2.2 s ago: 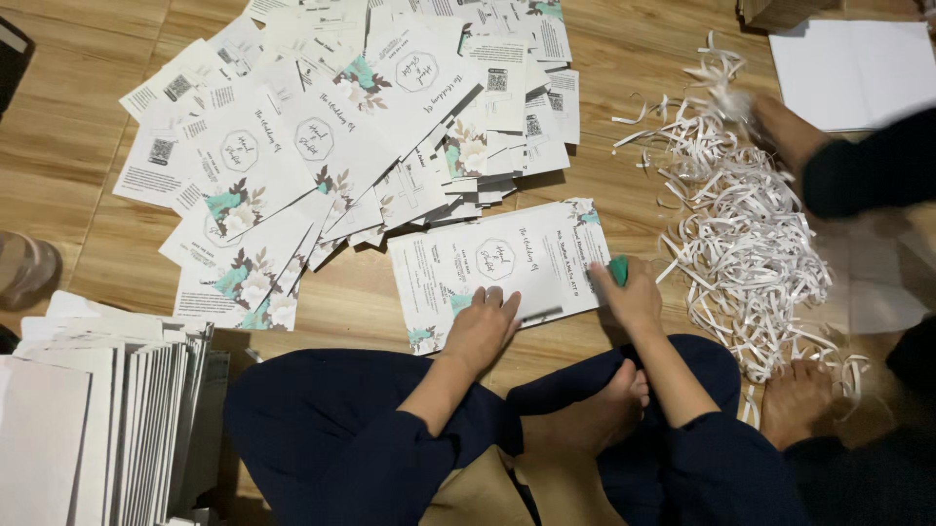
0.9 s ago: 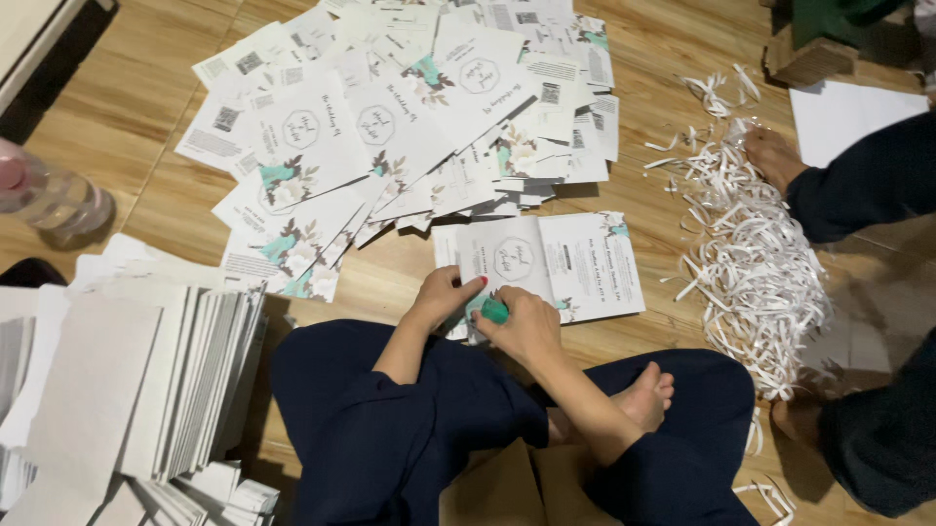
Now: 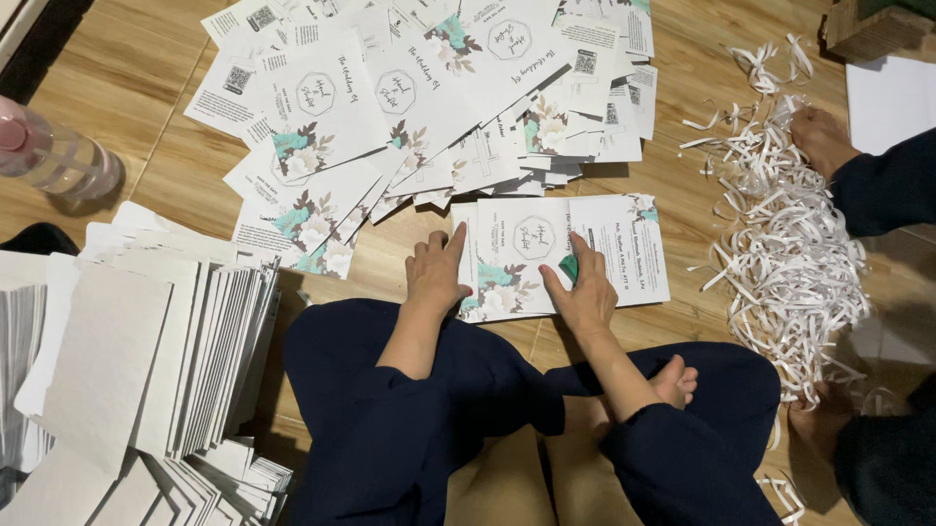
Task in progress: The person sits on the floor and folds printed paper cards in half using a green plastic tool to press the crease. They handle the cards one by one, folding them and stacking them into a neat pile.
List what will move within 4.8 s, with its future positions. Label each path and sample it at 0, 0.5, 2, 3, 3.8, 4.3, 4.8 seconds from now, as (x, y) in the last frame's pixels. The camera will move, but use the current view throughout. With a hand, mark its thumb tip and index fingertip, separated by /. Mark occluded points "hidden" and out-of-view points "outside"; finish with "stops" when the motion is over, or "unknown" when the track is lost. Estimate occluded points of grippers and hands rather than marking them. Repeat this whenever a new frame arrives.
green plastic creasing tool: (570, 267) (587, 265) (570, 263) (570, 262) (568, 263) (567, 264) (577, 305)
left hand: (466, 292)/(461, 226) (475, 291)/(472, 229) (483, 294)/(476, 228) (484, 295)/(478, 227) (483, 295)/(478, 227) (504, 290)/(532, 253) (532, 269)/(558, 238)
right hand: (543, 267)/(574, 235) (552, 267)/(590, 234) (539, 267)/(580, 227) (539, 267)/(579, 229) (540, 269)/(579, 231) (541, 270)/(578, 231) (591, 317)/(581, 299)

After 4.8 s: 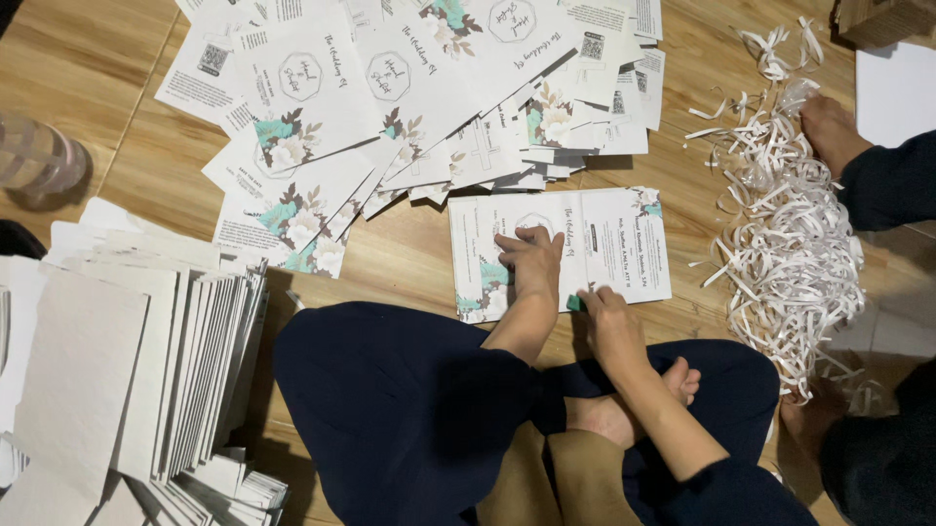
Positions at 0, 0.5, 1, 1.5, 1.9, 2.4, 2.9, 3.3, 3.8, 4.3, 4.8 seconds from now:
green plastic creasing tool: (575, 302) (576, 190) (590, 300) (619, 265) (654, 250) (665, 264) (568, 258) (604, 250) (579, 255) (570, 256) (567, 256)
white floral wedding card: (526, 254) (531, 256) (533, 257) (544, 258) (473, 120) (259, 150) stops
white floral wedding card: hidden hidden hidden hidden (555, 256) (554, 253) (523, 252) (545, 251) (524, 255) stops
left hand: (529, 264)/(556, 232) (535, 265)/(554, 239) (540, 273)/(549, 239) (542, 288)/(515, 219) (436, 164)/(419, 156) (523, 292)/(525, 279) (488, 253)/(475, 255) (487, 281)/(481, 224) (477, 291)/(468, 225) (469, 296)/(463, 223) (470, 296)/(465, 225)
right hand: (589, 315)/(580, 296) (586, 201)/(583, 187) (600, 307)/(591, 295) (588, 270)/(602, 271) (629, 252)/(659, 235) (654, 271)/(674, 272) (547, 264)/(568, 248) (569, 256)/(602, 235) (561, 263)/(578, 232) (541, 266)/(569, 234) (540, 265)/(569, 234)

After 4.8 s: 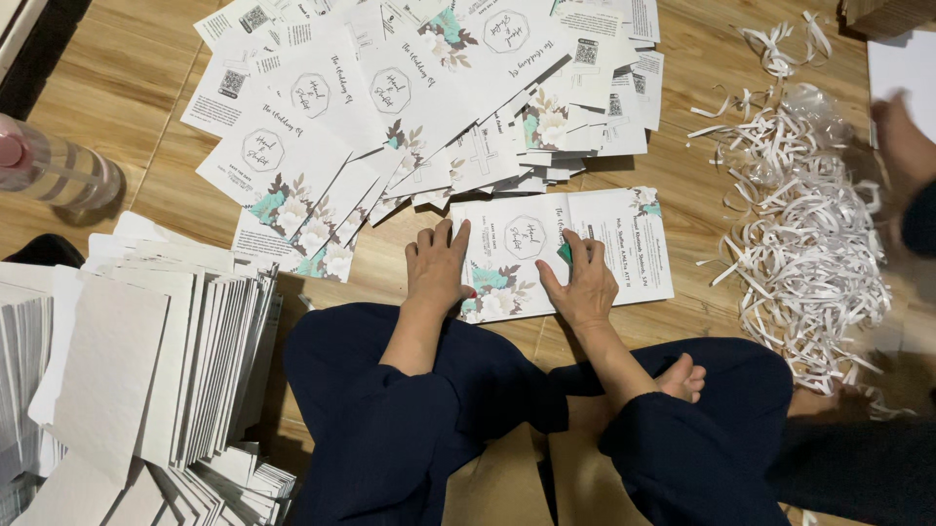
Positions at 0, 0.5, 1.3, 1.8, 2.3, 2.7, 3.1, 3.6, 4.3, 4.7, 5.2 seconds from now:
green plastic creasing tool: (565, 254) (563, 253) (563, 254) (563, 215) (584, 304) (587, 259) (658, 238) (657, 269) (554, 284) (598, 256) (573, 262)
white floral wedding card: (516, 257) (516, 257) (517, 257) (515, 258) (516, 257) (530, 257) (536, 180) (373, 115) stops
white floral wedding card: hidden hidden hidden hidden hidden hidden (560, 280) (559, 257) (526, 262) (546, 258) (531, 260)
left hand: (470, 295)/(464, 226) (470, 296)/(465, 226) (528, 301)/(526, 245) (520, 271)/(545, 239) (522, 273)/(543, 238) (537, 305)/(519, 233) (488, 209)/(480, 203) (514, 291)/(519, 273) (508, 268)/(500, 261) (488, 275)/(469, 219) (479, 302)/(476, 234)
right hand: (538, 264)/(565, 232) (536, 263)/(565, 234) (564, 267)/(563, 236) (580, 223)/(571, 214) (597, 304)/(586, 298) (559, 269)/(583, 265) (632, 230)/(630, 228) (634, 278)/(671, 273) (531, 293)/(544, 271) (570, 263)/(598, 241) (550, 262)/(583, 226)

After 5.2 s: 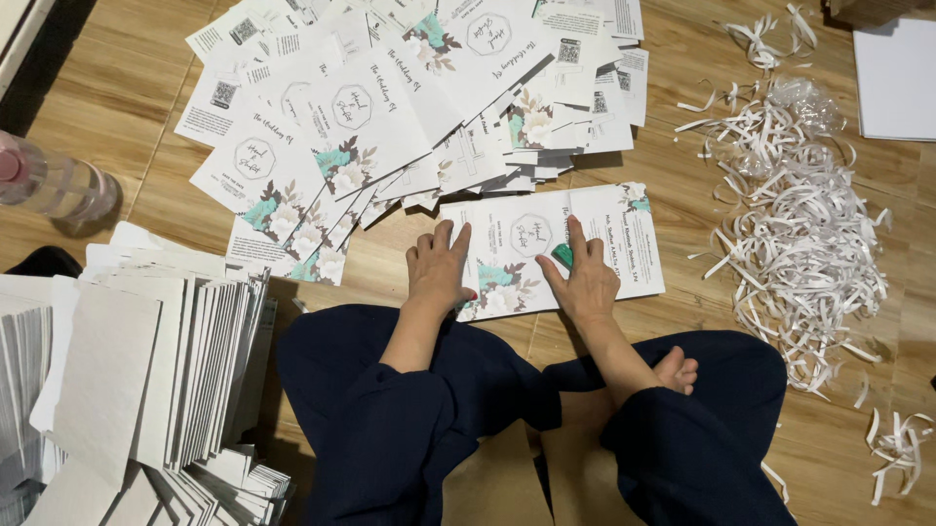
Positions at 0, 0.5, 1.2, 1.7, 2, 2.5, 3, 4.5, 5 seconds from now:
green plastic creasing tool: (563, 256) (553, 257) (552, 257) (553, 257) (552, 257) (549, 256) (573, 293) (572, 193) (649, 245)
left hand: (471, 298)/(466, 231) (470, 299)/(465, 231) (470, 301)/(462, 231) (470, 301)/(463, 231) (470, 301)/(463, 232) (473, 297)/(505, 237) (516, 270)/(546, 232) (510, 276)/(537, 243) (517, 315)/(521, 277)
right hand: (540, 256)/(572, 220) (528, 259)/(565, 221) (526, 260)/(563, 221) (525, 260)/(563, 222) (525, 261)/(564, 223) (528, 262)/(561, 223) (587, 302)/(576, 287) (576, 206)/(577, 192) (615, 248)/(658, 240)

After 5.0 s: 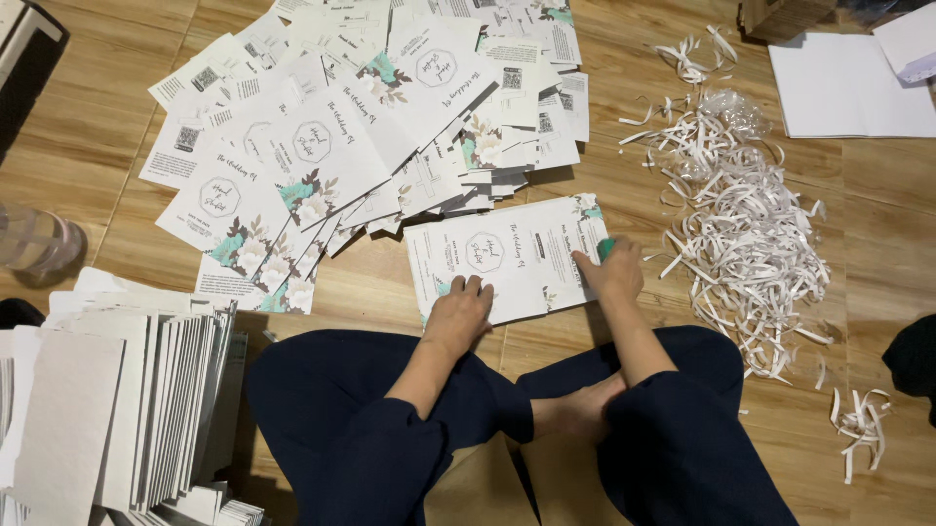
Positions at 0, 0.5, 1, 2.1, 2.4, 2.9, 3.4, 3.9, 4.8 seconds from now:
green plastic creasing tool: (605, 250) (608, 250) (610, 253) (485, 291) (541, 260) (534, 262) (532, 262) stops
white floral wedding card: (483, 269) (486, 265) (304, 157) (204, 175) stops
left hand: (486, 326)/(487, 290) (524, 317)/(516, 297) (204, 164)/(218, 168) (463, 269)/(455, 273) (458, 280)/(428, 231) (458, 319)/(439, 252) stops
right hand: (574, 255)/(614, 245) (599, 257)/(615, 257) (598, 258)/(616, 260) (468, 301)/(478, 280) (515, 284)/(532, 231) (507, 279)/(527, 232) stops

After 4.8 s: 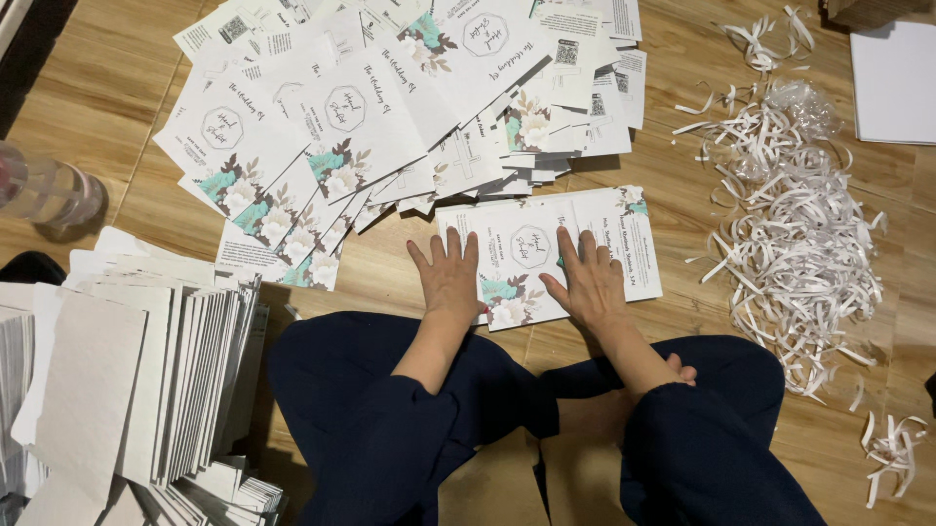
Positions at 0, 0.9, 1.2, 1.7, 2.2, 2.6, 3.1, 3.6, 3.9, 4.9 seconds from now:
green plastic creasing tool: (563, 263) (572, 235) (574, 240) (601, 286) (596, 308) (588, 267) (653, 248) (652, 265) (654, 266) (523, 298)
white floral wedding card: (524, 262) (532, 264) (532, 262) (528, 260) (527, 256) (529, 256) (484, 169) (350, 154) stops
left hand: (479, 312)/(471, 238) (523, 282)/(551, 244) (521, 280)/(550, 244) (542, 322)/(545, 254) (537, 319)/(544, 253) (547, 311)/(529, 252) (436, 197)/(430, 210) (498, 286)/(501, 271) (482, 283)/(433, 238) (509, 265)/(505, 269)
right hand: (541, 277)/(561, 229) (577, 240)/(579, 235) (581, 244)/(580, 240) (600, 293)/(599, 281) (601, 312)/(600, 304) (557, 276)/(592, 265) (624, 251)/(645, 248) (633, 276)/(666, 270) (640, 270)/(661, 270) (509, 312)/(520, 300)

